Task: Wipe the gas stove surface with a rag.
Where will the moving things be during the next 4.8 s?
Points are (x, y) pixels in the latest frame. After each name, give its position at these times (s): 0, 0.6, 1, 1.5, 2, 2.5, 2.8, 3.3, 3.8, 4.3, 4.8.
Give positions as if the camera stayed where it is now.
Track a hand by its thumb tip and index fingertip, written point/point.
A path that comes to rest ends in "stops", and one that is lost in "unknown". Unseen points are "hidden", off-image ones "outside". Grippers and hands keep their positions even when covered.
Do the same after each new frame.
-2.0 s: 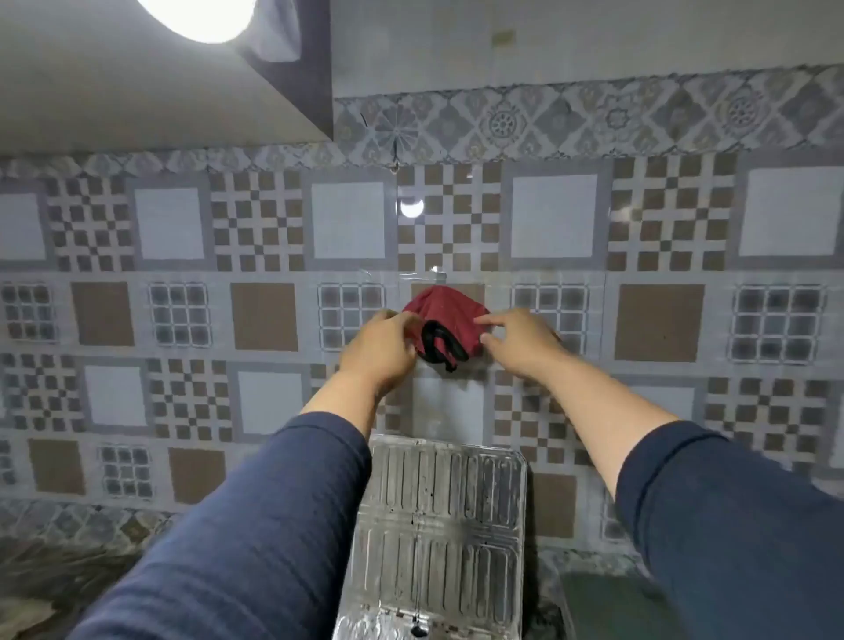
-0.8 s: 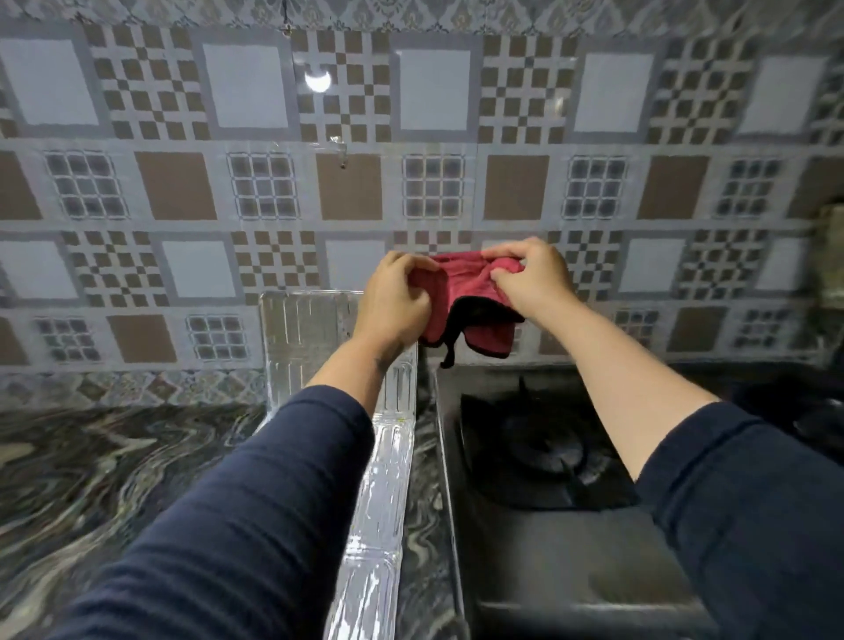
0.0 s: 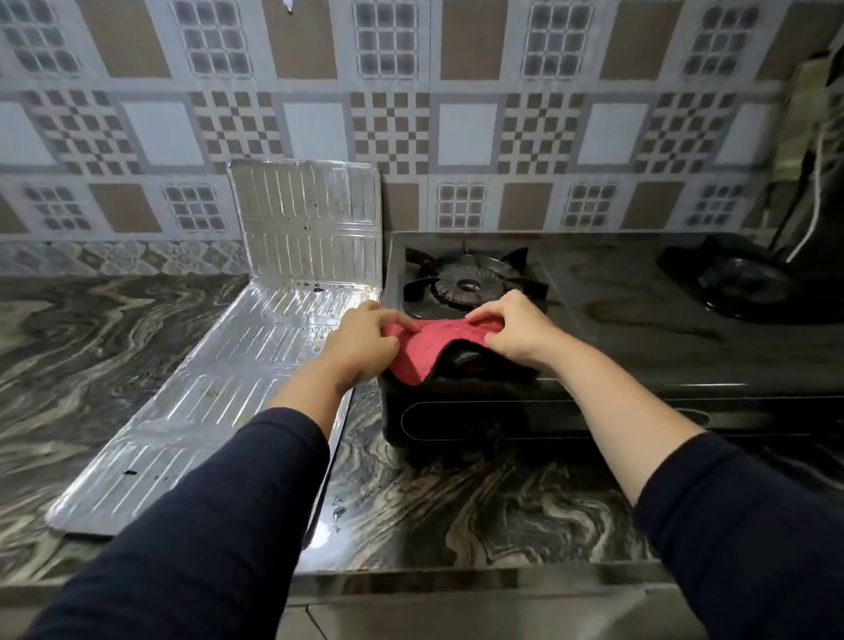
red rag with black trim: (448, 346) (478, 353) (603, 356) (625, 336) (702, 340) outside outside outside (745, 347) (671, 313) (633, 298)
left hand: (392, 336)/(423, 330) (424, 301)/(442, 288) (493, 305)/(514, 293) (536, 284)/(554, 272) (620, 294)/(634, 275) (692, 298)/(700, 280) (689, 293)/(696, 272) (696, 296)/(707, 275) (664, 285)/(667, 262) (605, 268)/(605, 254) (577, 247)/(577, 238)
right hand: (485, 336)/(461, 322) (432, 354)/(432, 326) (551, 342)/(562, 321) (584, 329)/(574, 303) (661, 324)/(652, 303) (810, 335)/(795, 319) (840, 333)/(832, 319) outside (699, 327)/(704, 305) (636, 286)/(637, 280) (605, 283)/(608, 263)

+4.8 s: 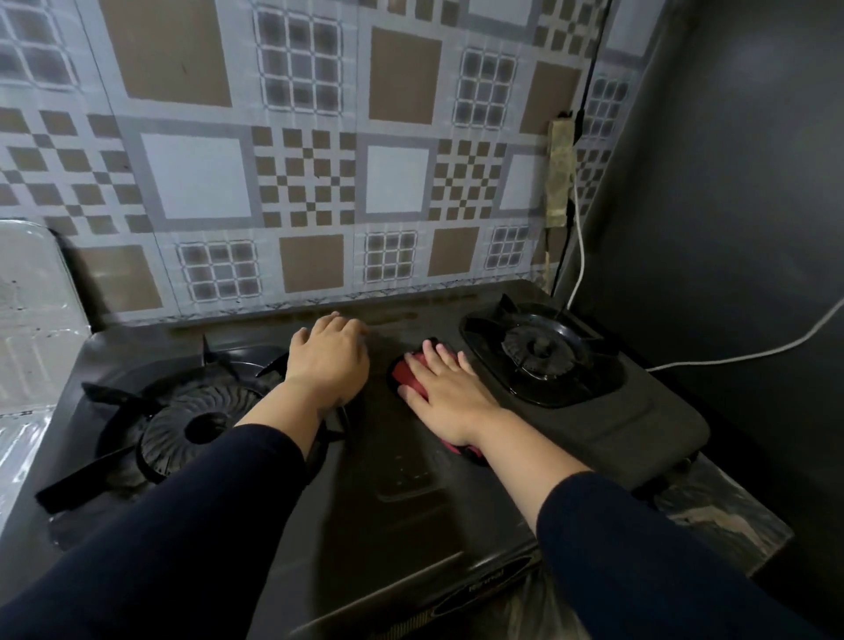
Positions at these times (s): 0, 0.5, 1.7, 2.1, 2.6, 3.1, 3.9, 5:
red rag with black trim: (438, 396) (414, 325) (434, 307) (361, 350) (412, 424) (360, 369) (219, 329) (315, 342)
left hand: (364, 340)/(367, 323) (358, 306)/(358, 288) (337, 288)/(335, 276) (307, 331)/(294, 314) (321, 362)/(296, 332) (250, 355)/(229, 323) (168, 366)/(95, 340) (177, 365)/(104, 344)
right hand: (402, 385)/(407, 349) (390, 309)/(406, 292) (398, 279)/(433, 284) (332, 323)/(325, 317) (373, 407)/(368, 378) (328, 349)/(321, 332) (177, 329)/(159, 321) (288, 330)/(267, 326)

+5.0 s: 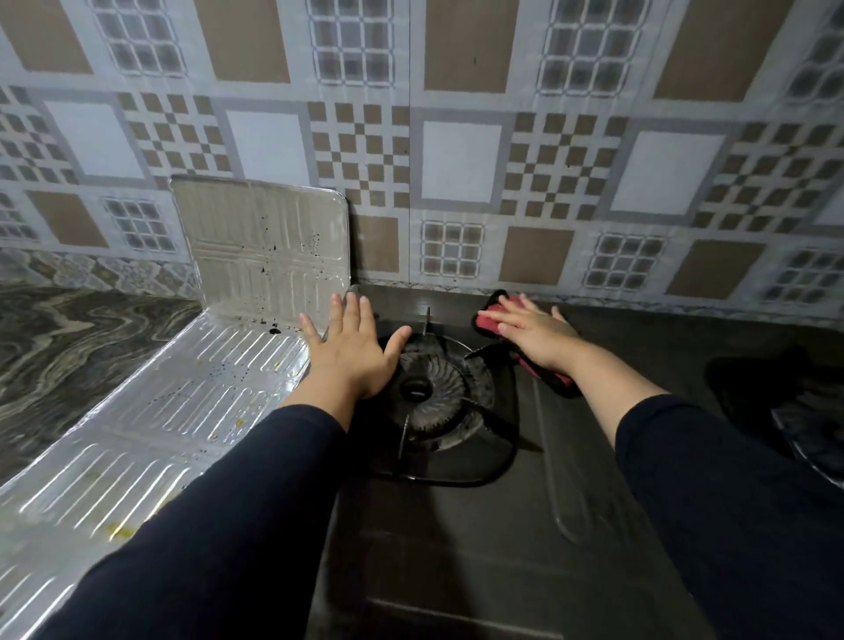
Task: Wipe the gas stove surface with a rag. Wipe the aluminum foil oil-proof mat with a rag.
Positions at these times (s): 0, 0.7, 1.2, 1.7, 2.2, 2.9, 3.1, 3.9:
red rag with black trim: (521, 338) (568, 457) (467, 579) (294, 511) (164, 543) outside (118, 563) (66, 590)
ribbed aluminum foil mat: (224, 363) (224, 363) (224, 363) (224, 363) (224, 363) (264, 379) stops
left hand: (405, 327)/(361, 295) (399, 350)/(384, 326) (263, 425)/(264, 402) (112, 504)/(135, 505) outside outside outside outside
right hand: (499, 319)/(479, 310) (533, 425)/(519, 395) (402, 562)/(426, 496) (223, 498)/(229, 459) (102, 532)/(72, 523) outside (55, 593)/(67, 543) (38, 584)/(67, 549)

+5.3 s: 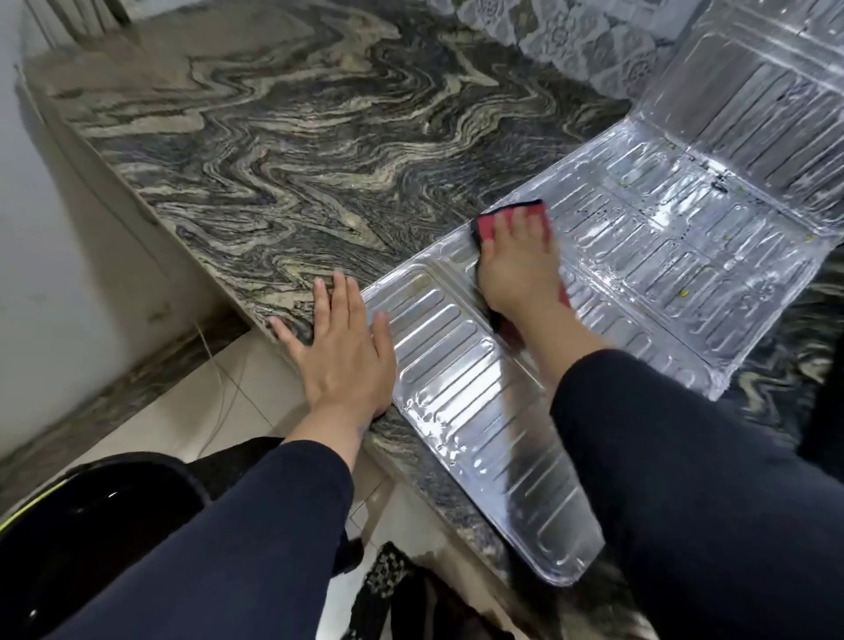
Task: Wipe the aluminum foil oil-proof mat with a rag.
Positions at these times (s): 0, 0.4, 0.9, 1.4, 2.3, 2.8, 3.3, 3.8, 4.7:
red rag with black trim: (520, 264) (486, 314) (476, 322) (589, 336) (515, 366) (532, 237) (526, 250) (621, 340) (622, 297)
ribbed aluminum foil mat: (679, 238) (673, 241) (670, 241) (660, 257) (596, 277) (607, 273) (606, 270) (590, 261) (558, 278)
left hand: (374, 311)/(346, 273) (372, 313)/(346, 275) (381, 311)/(349, 273) (443, 288)/(416, 234) (437, 307)/(409, 262) (440, 308)/(407, 260) (440, 305)/(408, 259) (432, 308)/(403, 261) (503, 262)/(481, 219)
right hand: (489, 237)/(503, 210) (457, 305)/(439, 276) (440, 321)/(427, 285) (557, 312)/(555, 281) (469, 361)/(461, 321) (507, 224)/(502, 197) (498, 229)/(502, 202) (589, 320)/(588, 285) (592, 278)/(585, 245)

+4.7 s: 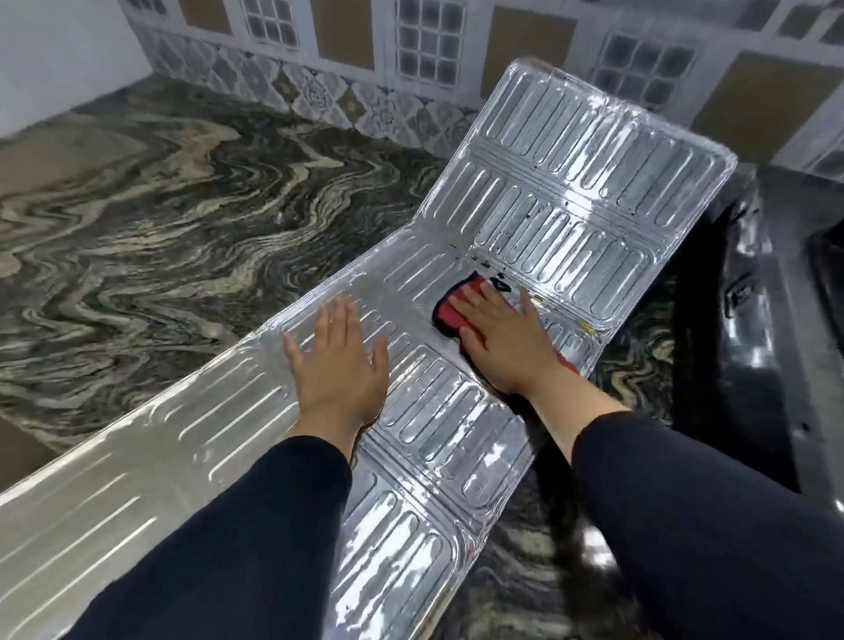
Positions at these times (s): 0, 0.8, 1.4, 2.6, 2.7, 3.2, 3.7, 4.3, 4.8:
red rag with black trim: (496, 335) (372, 390) (442, 315) (452, 275) (453, 299) (492, 360) (518, 333) (485, 240) (446, 322)
ribbed aluminum foil mat: (448, 323) (395, 400) (404, 369) (434, 364) (431, 368) (397, 382) (402, 394) (382, 382) (374, 402)
left hand: (379, 333)/(348, 295) (297, 402)/(277, 353) (326, 354)/(308, 301) (377, 299)/(347, 266) (377, 299)/(347, 266) (352, 300)/(324, 267) (364, 304)/(329, 277) (359, 301)/(330, 273) (353, 300)/(330, 272)
right hand: (463, 326)/(452, 295) (328, 388)/(317, 352) (408, 305)/(408, 273) (425, 260)/(431, 234) (420, 289)/(423, 258) (459, 345)/(463, 306) (484, 322)/(487, 284) (461, 227)/(464, 204) (417, 326)/(393, 306)

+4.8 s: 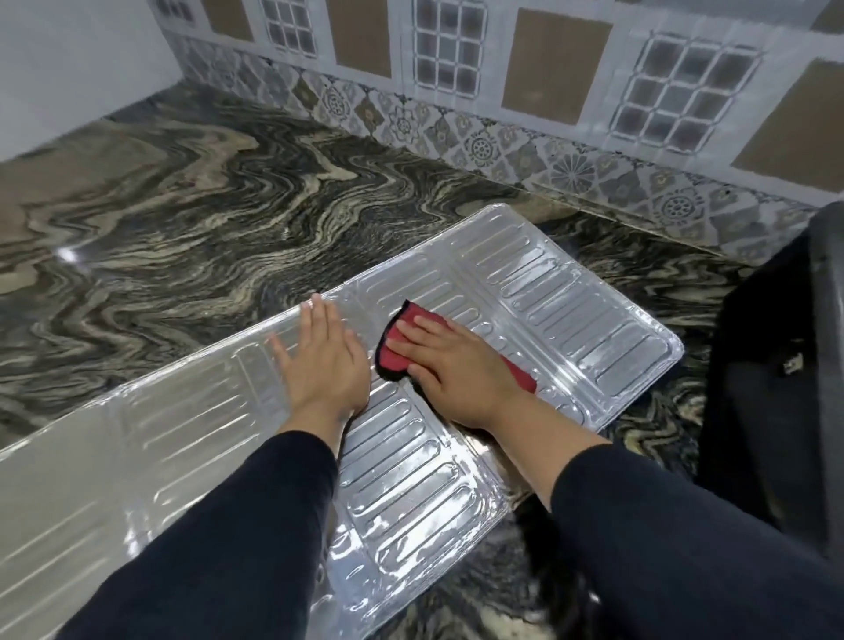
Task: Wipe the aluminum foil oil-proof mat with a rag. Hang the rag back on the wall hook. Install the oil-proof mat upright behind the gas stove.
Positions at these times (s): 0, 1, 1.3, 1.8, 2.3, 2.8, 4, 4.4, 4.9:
red rag with black trim: (443, 359) (422, 339) (510, 268) (489, 407) (613, 272) outside outside outside outside
ribbed aluminum foil mat: (359, 442) (365, 436) (368, 429) (359, 429) (392, 393) stops
left hand: (346, 329)/(326, 297) (349, 335)/(323, 296) (349, 336)/(323, 296) (352, 336)/(328, 298) (528, 249)/(523, 263) outside outside outside (345, 137)/(382, 138)
right hand: (409, 363)/(388, 338) (400, 332)/(389, 303) (496, 260)/(502, 235) (461, 385)/(452, 352) (628, 225)/(595, 218) outside outside outside (442, 140)/(429, 121)

